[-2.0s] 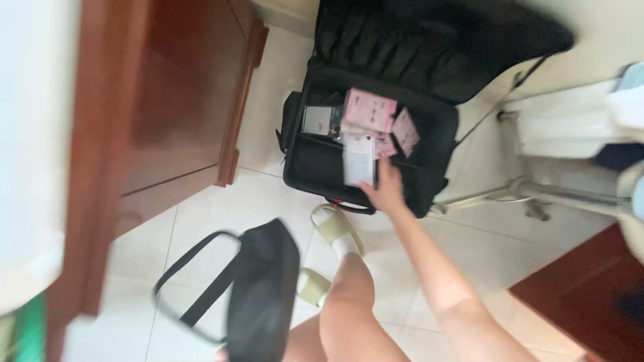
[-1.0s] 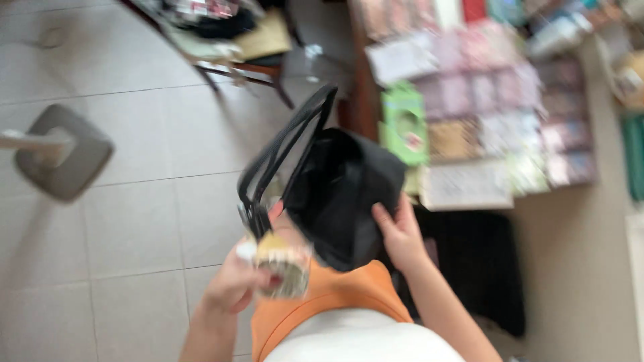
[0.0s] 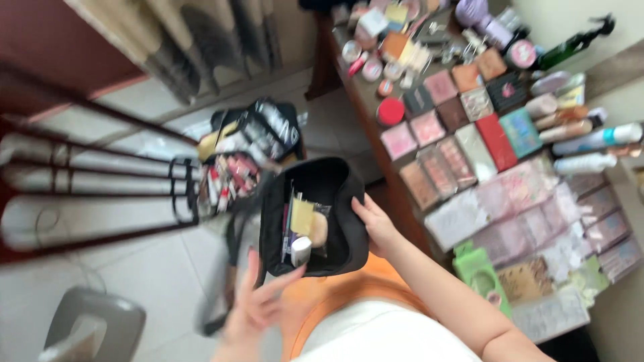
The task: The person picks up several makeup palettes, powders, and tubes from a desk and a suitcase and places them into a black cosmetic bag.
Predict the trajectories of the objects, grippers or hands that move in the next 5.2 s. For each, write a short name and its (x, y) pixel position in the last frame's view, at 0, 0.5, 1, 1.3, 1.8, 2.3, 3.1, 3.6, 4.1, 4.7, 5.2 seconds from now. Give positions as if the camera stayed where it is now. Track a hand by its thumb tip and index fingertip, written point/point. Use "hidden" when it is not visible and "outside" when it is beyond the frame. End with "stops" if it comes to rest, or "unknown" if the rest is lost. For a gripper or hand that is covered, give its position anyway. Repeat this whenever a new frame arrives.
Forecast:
black cosmetic bag with clear lid: (310, 218) (320, 109) (304, 75) (309, 79) (332, 72) (353, 62) (315, 85) (336, 81) (333, 84) (329, 80) (344, 71)
bundle of brown and yellow sheets and cotton swabs: (402, 50) (402, 50) (402, 50) (403, 48) (451, 48) (388, 19) (365, 35) stops
blue square sheet: hidden (392, 27) (392, 27) (392, 27) (443, 19) outside (420, 40) (388, 20) (363, 26) stops
bunch of pink razors and tweezers: hidden (421, 21) (421, 21) (421, 21) (421, 21) (421, 21) (421, 21) (421, 21) (426, 11) (438, 20) (409, 10)
left hand: (253, 266)/(273, 253) (280, 138)/(302, 147) (270, 70)/(281, 79) (275, 81)/(280, 86) (299, 68)/(305, 85) (321, 56)/(319, 78) (276, 88)/(291, 90) (300, 80)/(306, 95) (296, 84)/(305, 95) (292, 80)/(300, 90) (304, 73)/(311, 88)
right hand: (353, 201)/(346, 191) (361, 98)/(356, 95) (394, 16)/(427, 25) (398, 53)/(410, 31) (442, 56)/(444, 56) (386, 22)/(388, 6) (428, 53)/(419, 29) (386, 38)/(384, 14) (415, 12)/(454, 10) (433, 33)/(452, 22) (407, 25)/(408, 9)

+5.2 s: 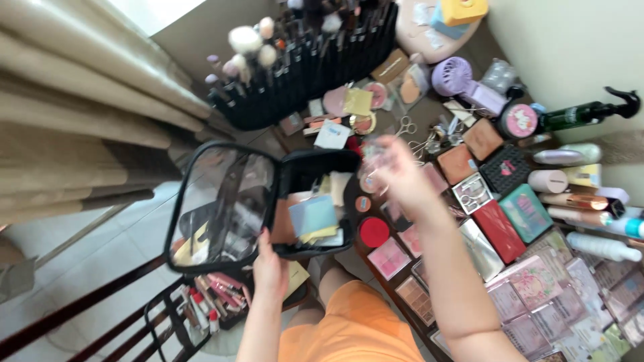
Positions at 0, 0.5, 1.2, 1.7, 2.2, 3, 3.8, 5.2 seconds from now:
black cosmetic bag with clear lid: (310, 203) (303, 207) (288, 220) (287, 216) (288, 212) (306, 217) (320, 209) (307, 217)
bunch of pink razors and tweezers: (374, 161) (295, 214) stops
bunch of white nail buffer and metal tools: (458, 114) (458, 114) (458, 114) (463, 109) (435, 118) (413, 118) (276, 247) (276, 247)
metal scissors and eyelash curler: (404, 131) (404, 131) (404, 131) (404, 131) (404, 131) (404, 131) (404, 131) (312, 213)
left hand: (263, 232)/(277, 230) (257, 236)/(274, 234) (242, 251)/(259, 237) (243, 248)/(246, 239) (245, 241)/(258, 228) (258, 245)/(277, 234) (274, 238)/(286, 230) (258, 242)/(274, 236)
right hand: (375, 173)/(372, 145) (405, 166)/(399, 152) (427, 134)/(423, 122) (451, 124)/(445, 111) (452, 122)/(449, 105) (409, 133)/(419, 123) (332, 199)/(328, 184) (316, 211)/(311, 202)

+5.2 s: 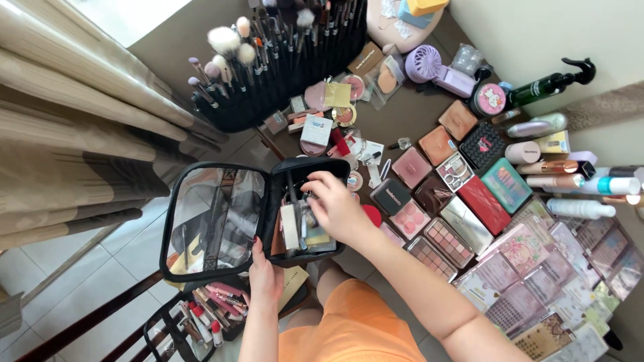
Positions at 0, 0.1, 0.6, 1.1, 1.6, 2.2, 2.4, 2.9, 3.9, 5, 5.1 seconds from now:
black cosmetic bag with clear lid: (302, 211) (301, 213) (295, 216) (295, 217) (301, 214) (305, 225) (297, 227) (293, 223) (297, 219) (297, 225) (297, 225)
small clear item: (401, 144) (401, 144) (392, 134) (366, 144) (342, 173) hidden hidden hidden hidden hidden hidden
red rectangular tube: (340, 142) (340, 142) (340, 142) (340, 142) (340, 142) (340, 142) (340, 143) (324, 170) (282, 240) stops
thin metal hair clip: hidden hidden hidden hidden hidden hidden hidden (365, 57) (374, 126) (304, 223) (304, 223)
left hand: (256, 240)/(271, 234) (257, 241)/(271, 235) (252, 247)/(265, 240) (253, 249)/(266, 244) (257, 246)/(271, 238) (254, 254)/(275, 239) (251, 257)/(271, 240) (247, 254)/(264, 241) (252, 247)/(268, 237) (253, 256)/(268, 242) (253, 256)/(267, 242)
right hand: (310, 199)/(304, 190) (349, 181)/(330, 173) (396, 134)/(391, 126) (362, 150)/(365, 142) (354, 179)/(341, 173) (347, 142)/(372, 130) (328, 156)/(359, 121) (363, 136)/(362, 123) (367, 134)/(387, 133) (366, 168)/(353, 143) (362, 163)/(347, 147)

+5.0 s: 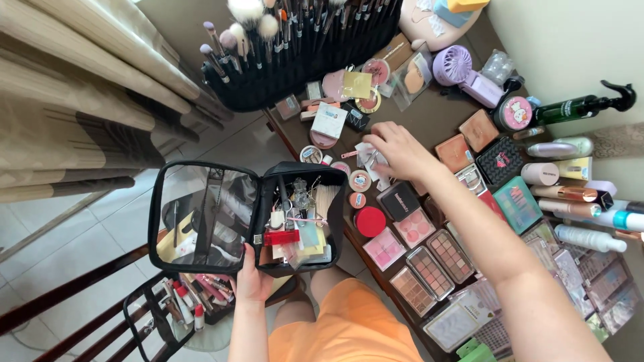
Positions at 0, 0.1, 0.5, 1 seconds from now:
right hand: (376, 169)/(367, 140) (373, 163)/(360, 144) (360, 151)/(365, 138) (373, 146)/(373, 138)

